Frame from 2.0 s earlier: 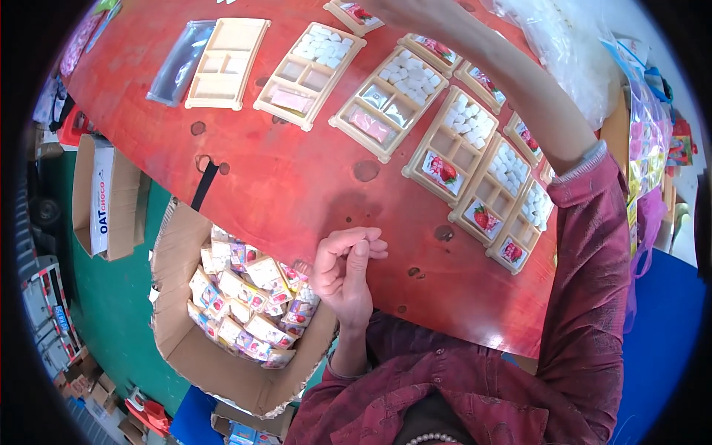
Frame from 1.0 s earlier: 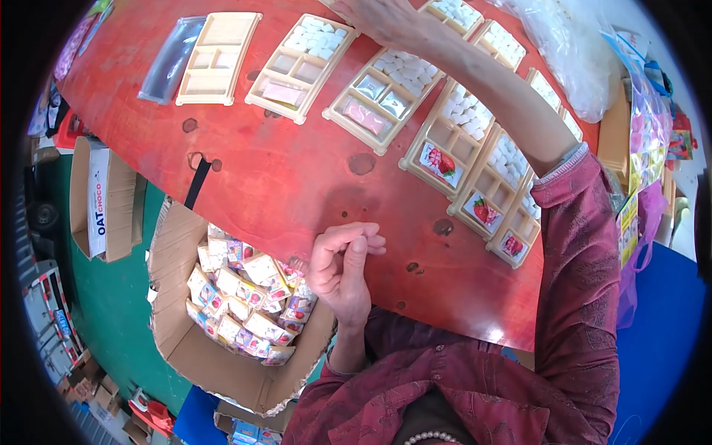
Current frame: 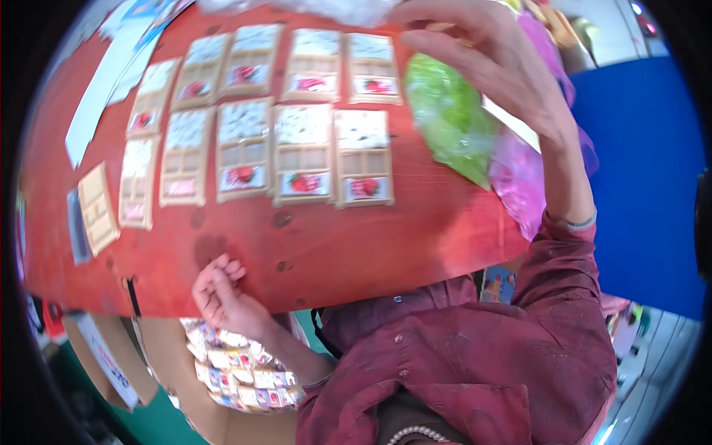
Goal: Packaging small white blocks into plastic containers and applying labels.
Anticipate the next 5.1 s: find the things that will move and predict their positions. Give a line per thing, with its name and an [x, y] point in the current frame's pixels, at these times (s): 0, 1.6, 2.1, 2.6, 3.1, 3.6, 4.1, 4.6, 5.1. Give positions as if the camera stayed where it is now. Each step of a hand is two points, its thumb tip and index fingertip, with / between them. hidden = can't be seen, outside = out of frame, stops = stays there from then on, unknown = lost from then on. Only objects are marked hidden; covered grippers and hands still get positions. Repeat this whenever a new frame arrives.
strawberry-print packet: hidden [583, 160] [424, 235] [391, 232] [309, 240] [186, 180] [189, 185] stops
strawberry-print packet: hidden [584, 159] [416, 226] [357, 248] [278, 280] [225, 273] [211, 274] [196, 267] [133, 204]
left hand: [212, 274]/[215, 269] [228, 260]/[232, 252] [426, 224]/[424, 200] [381, 240]/[374, 218] [303, 256]/[289, 242] [227, 266]/[215, 240] [215, 264]/[200, 244] [219, 263]/[201, 243] [180, 268]/[169, 252]
right hand: [413, 38]/[399, 21] [600, 163]/[599, 157] [433, 220]/[416, 213] [398, 220]/[390, 214] [309, 217]/[309, 216] [163, 166]/[168, 162] [171, 178]/[171, 175] [177, 257]/[186, 251] [115, 199]/[118, 196]

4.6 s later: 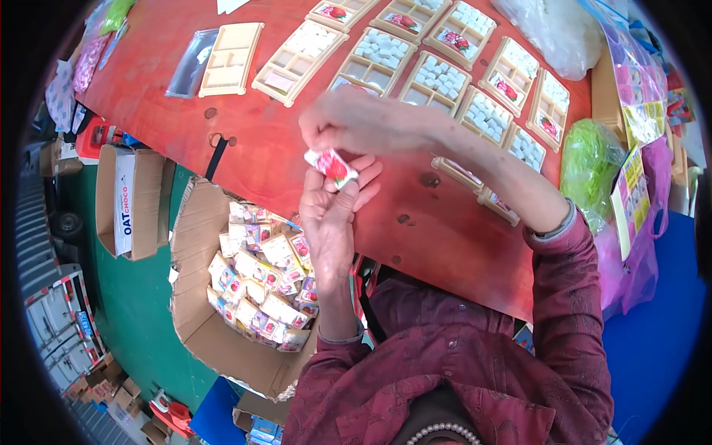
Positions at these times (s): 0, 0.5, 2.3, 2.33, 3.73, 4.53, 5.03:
strawberry-print packet: [332, 167] [279, 74] [275, 81] stops
beige tray with white blocks: [481, 128] [481, 128] [481, 128] [481, 128] [469, 128] [460, 139] [467, 148]
beige tray with white blocks: [518, 162] [518, 162] [518, 162] [518, 162] [511, 169] [520, 186] [508, 177]
left hand: [351, 178]/[340, 150] [305, 158]/[299, 137] [186, 330]/[181, 277] [186, 330]/[182, 277] [484, 167]/[490, 122] [473, 175]/[483, 131] [449, 186]/[457, 138]
right hand: [318, 145]/[328, 146] [262, 59]/[266, 59] [209, 268]/[205, 253] [209, 270]/[202, 253] [493, 171]/[524, 139] [521, 213]/[548, 175] [509, 231]/[530, 195]

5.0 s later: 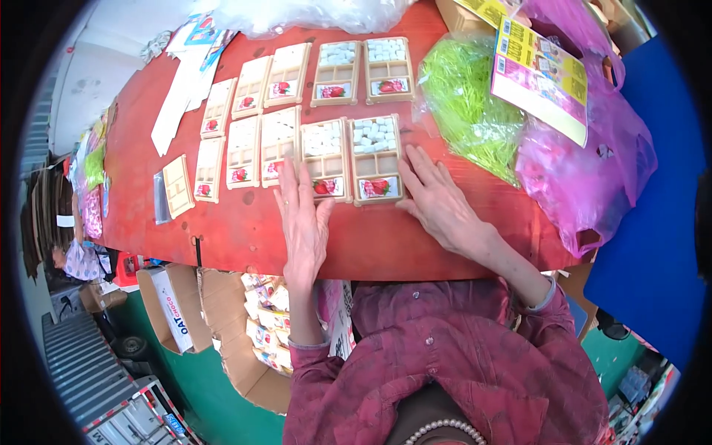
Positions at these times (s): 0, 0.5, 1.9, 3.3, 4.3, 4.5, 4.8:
stack of clear plastic lids: [161, 197] [161, 197] [159, 201] [171, 187] [241, 229] [277, 236] [325, 218]
left hand: [328, 198]/[303, 163] [309, 214]/[279, 186] [168, 217]/[164, 221] [190, 194]/[169, 202] [212, 259]/[236, 233] [249, 280]/[282, 237] [318, 263]/[337, 219]
right hand: [407, 202]/[406, 158] [412, 199]/[402, 168] [403, 177]/[402, 156] [408, 193]/[405, 174] [334, 299]/[324, 285] [263, 358]/[255, 336] [272, 342]/[265, 317]

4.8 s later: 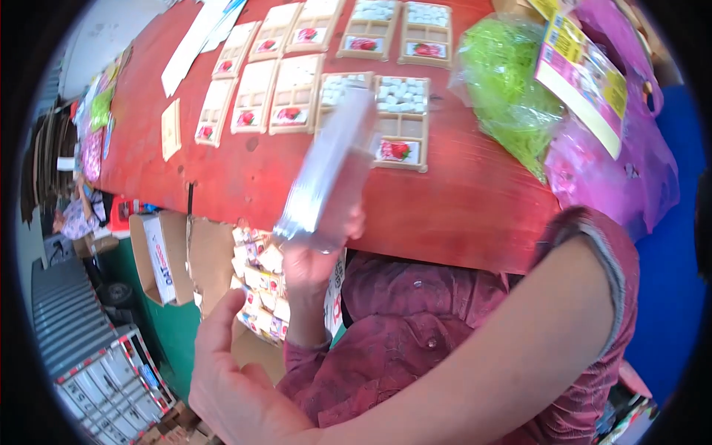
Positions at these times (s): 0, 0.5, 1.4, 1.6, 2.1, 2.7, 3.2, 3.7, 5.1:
stack of clear plastic lids: [328, 169] [392, 72] [417, 57] [408, 53] [374, 131] [348, 183] [346, 182] [323, 193] [375, 191]
clear plastic lid: hidden hidden hidden hidden hidden hidden [371, 181] [449, 183] [472, 173]
left hand: [312, 222]/[341, 178] [381, 196]/[389, 166] [384, 175]/[392, 155] [387, 160]/[393, 140] [407, 170]/[379, 103] [354, 191]/[389, 157] [333, 189]/[377, 158] [291, 204]/[338, 158] [380, 222]/[413, 174]
right hand: [247, 307]/[242, 276] [368, 213]/[352, 186] [450, 93]/[444, 87] [453, 87]/[453, 83] [426, 171]/[431, 172] [376, 213]/[385, 220] [394, 189]/[409, 207] [461, 225]/[468, 224] [421, 243]/[423, 246]

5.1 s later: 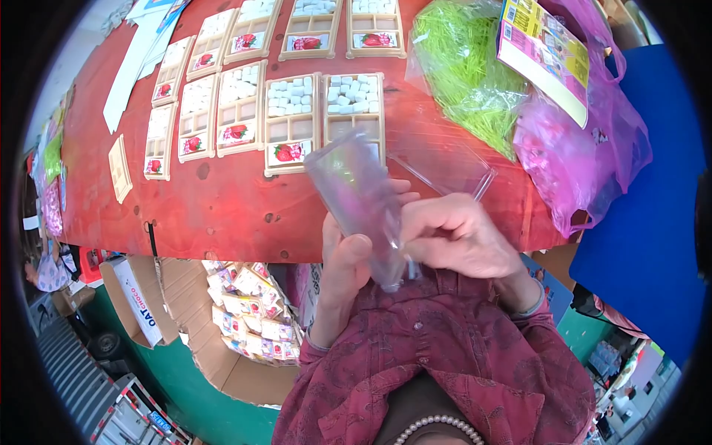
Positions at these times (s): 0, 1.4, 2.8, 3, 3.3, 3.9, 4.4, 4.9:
stack of clear plastic lids: [356, 208] [314, 208] [218, 229] [218, 227] [214, 233] [217, 236] [208, 241] [209, 206]
clear plastic lid: [376, 211] [431, 22] outside stops
left hand: [366, 239]/[388, 176] [305, 231]/[336, 169] [190, 245]/[218, 199] [191, 244]/[217, 200] [188, 261]/[217, 204] [188, 259]/[221, 208] [187, 264]/[219, 201] [215, 234]/[228, 180]
right hand: [409, 251]/[412, 253] [424, 4]/[422, 4] outside outside outside outside outside [190, 227]/[204, 217]

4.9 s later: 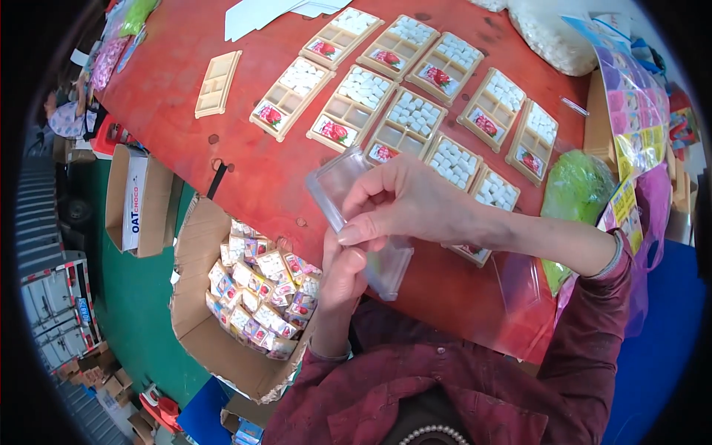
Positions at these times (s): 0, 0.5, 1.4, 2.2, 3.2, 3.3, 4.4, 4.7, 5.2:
stack of clear plastic lids: [358, 222] [382, 250] [383, 232] [402, 225] [378, 215] [376, 215] [368, 211] [364, 209] [315, 207]
clear plastic lid: [363, 218] [388, 245] [534, 72] [534, 72] [534, 72] [534, 72] [534, 72] [534, 72] hidden
clear plastic lid: hidden hidden hidden [407, 222] [425, 189] [435, 168] [466, 26] [466, 26] hidden
clear plastic lid: hidden hidden hidden hidden hidden hidden [373, 209] [370, 207] outside
left hand: [357, 255]/[364, 195] [354, 259]/[396, 217] [351, 239]/[399, 196] [377, 236]/[415, 210] [341, 217]/[397, 200] [337, 214]/[392, 191] [331, 219]/[381, 237] [332, 220]/[386, 220] [279, 218]/[327, 174]
right hand: [346, 240]/[356, 234] [371, 248]/[373, 255] [497, 96]/[500, 96] [409, 266]/[402, 264] [447, 213]/[441, 221] [458, 198]/[451, 206] [371, 242]/[372, 249] [369, 233]/[369, 245] outside

